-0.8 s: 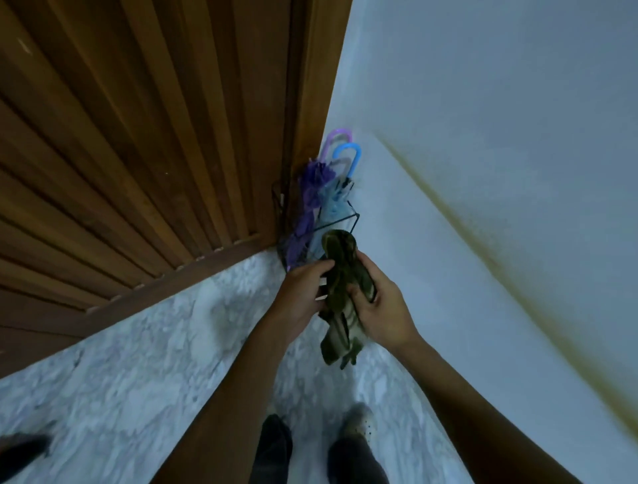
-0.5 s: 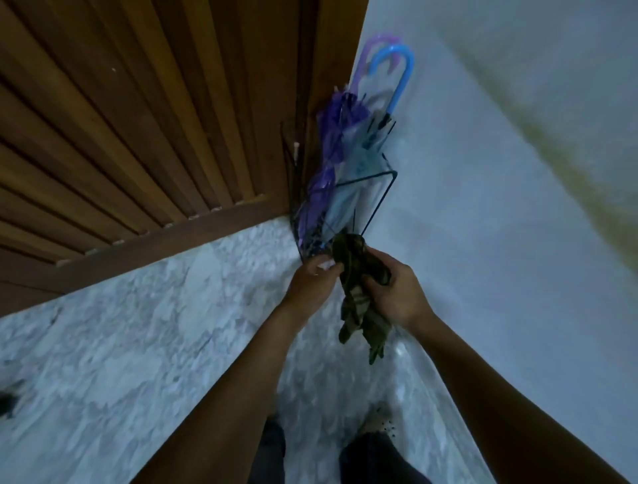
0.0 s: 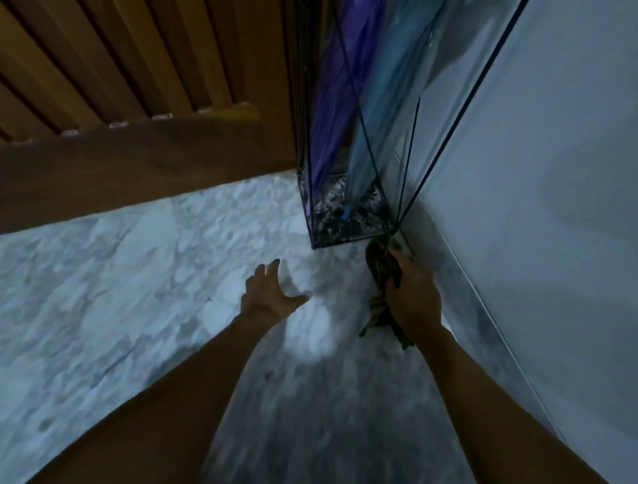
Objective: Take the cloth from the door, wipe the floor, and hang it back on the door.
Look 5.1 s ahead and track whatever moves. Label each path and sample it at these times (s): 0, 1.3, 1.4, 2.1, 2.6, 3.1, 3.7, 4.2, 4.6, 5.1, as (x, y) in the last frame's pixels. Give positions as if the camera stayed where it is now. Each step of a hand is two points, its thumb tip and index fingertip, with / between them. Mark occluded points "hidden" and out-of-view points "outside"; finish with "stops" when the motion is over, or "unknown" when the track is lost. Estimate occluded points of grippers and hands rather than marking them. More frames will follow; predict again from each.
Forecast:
green plaid cloth: (384, 289) (362, 293) (333, 294) (306, 291) (287, 258) (264, 210) (269, 256) (350, 282) (387, 281) (269, 210)
left hand: (312, 293)/(275, 257) (298, 303)/(271, 256) (300, 303)/(273, 256) (264, 278)/(256, 255) (239, 277)/(220, 223) (238, 276)/(221, 222) (238, 275)/(223, 223) (297, 271)/(278, 243) (314, 283)/(296, 270) (233, 130)/(246, 140)
right hand: (394, 278)/(391, 249) (340, 294)/(344, 267) (313, 301)/(311, 273) (292, 292)/(293, 262) (265, 262)/(263, 236) (247, 211)/(242, 189) (247, 260)/(244, 236) (346, 286)/(343, 261) (382, 286)/(385, 256) (249, 172)/(263, 118)

